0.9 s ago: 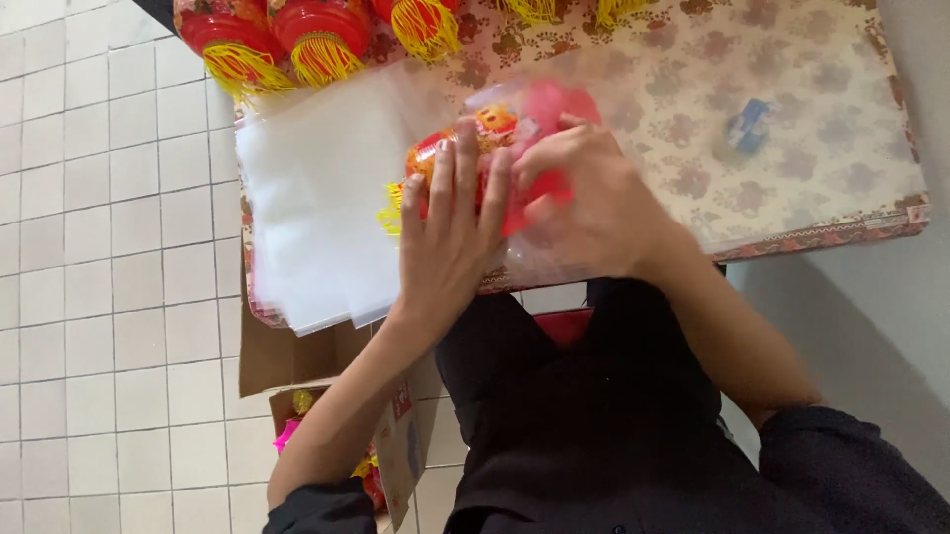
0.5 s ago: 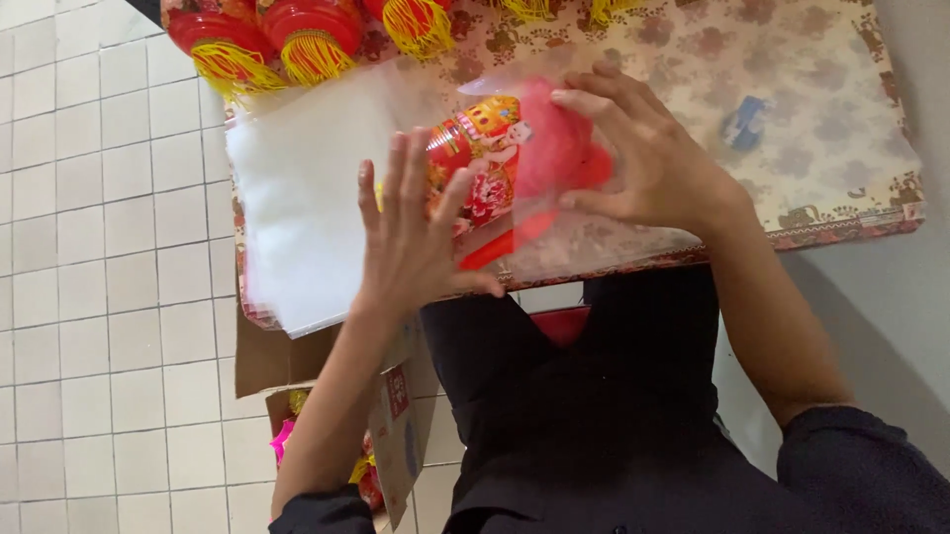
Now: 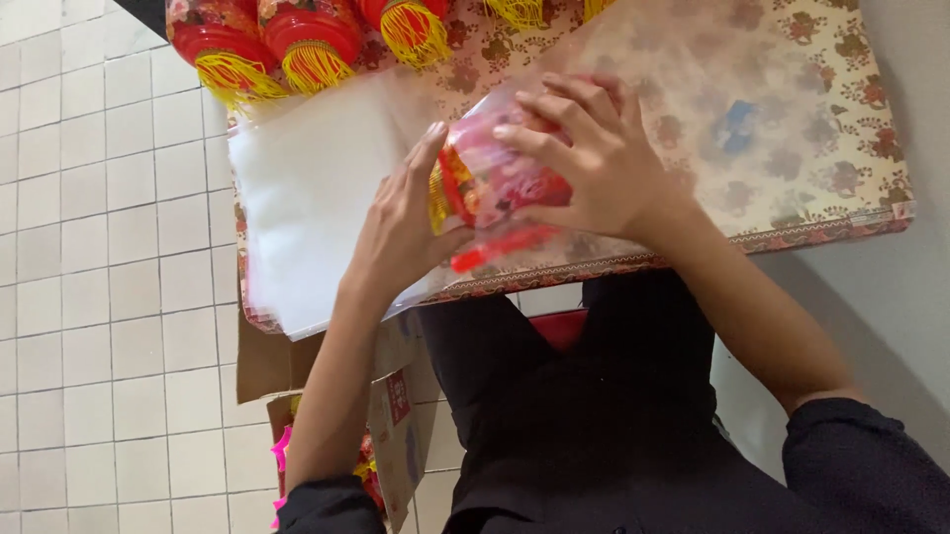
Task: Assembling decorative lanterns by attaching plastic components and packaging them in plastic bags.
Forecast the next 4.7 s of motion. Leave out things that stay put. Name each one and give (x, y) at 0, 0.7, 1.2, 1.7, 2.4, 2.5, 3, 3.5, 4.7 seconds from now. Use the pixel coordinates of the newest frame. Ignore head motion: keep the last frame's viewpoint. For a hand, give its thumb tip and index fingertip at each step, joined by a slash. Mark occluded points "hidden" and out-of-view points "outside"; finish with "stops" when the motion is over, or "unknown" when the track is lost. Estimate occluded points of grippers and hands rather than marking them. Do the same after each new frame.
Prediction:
red lantern with yellow tassel: (512, 166) (532, 158) (575, 163) (601, 203) (658, 249) (655, 254) (636, 293) (587, 298) (631, 331)
clear plastic bag: (653, 148) (657, 153) (676, 152) (594, 163) (671, 182) (676, 197) (670, 236) (606, 219) (629, 269)
left hand: (484, 231)/(443, 134) (456, 210)/(458, 205) (482, 223)/(466, 178) (533, 201)/(540, 184) (478, 192)/(488, 231) (497, 197)/(519, 226) (463, 252)/(479, 273) (417, 187)/(453, 207) (472, 258)/(489, 265)
right hand: (506, 224)/(505, 129) (549, 202)/(526, 93) (564, 143)/(596, 97) (704, 203)/(732, 88) (831, 180)/(803, 152) (820, 202)/(795, 160) (864, 243)/(935, 165) (770, 210)/(752, 227) (809, 207)/(763, 227)

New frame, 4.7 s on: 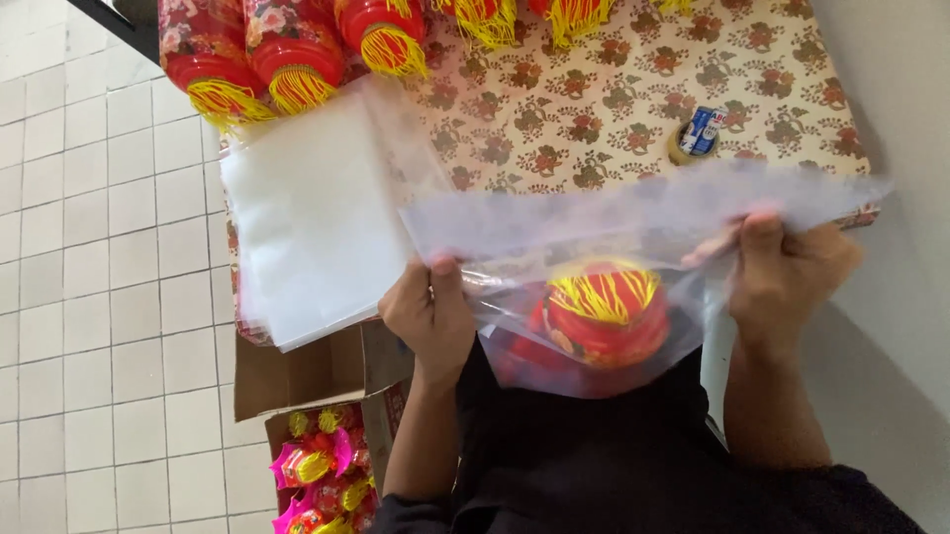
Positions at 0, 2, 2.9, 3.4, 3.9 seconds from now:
red lantern with yellow tassel: (598, 326) (600, 339) (611, 286) (581, 233) (550, 210)
clear plastic bag: (594, 267) (619, 250) (606, 286) (578, 228) (546, 217)
left hand: (442, 261)/(462, 269) (445, 310)/(433, 285) (446, 243)/(488, 231) (529, 236)/(465, 178) (458, 201)/(393, 155)
right hand: (757, 202)/(721, 223) (781, 233)/(794, 239) (700, 178)/(665, 175) (651, 189)/(626, 131) (611, 140)/(636, 155)

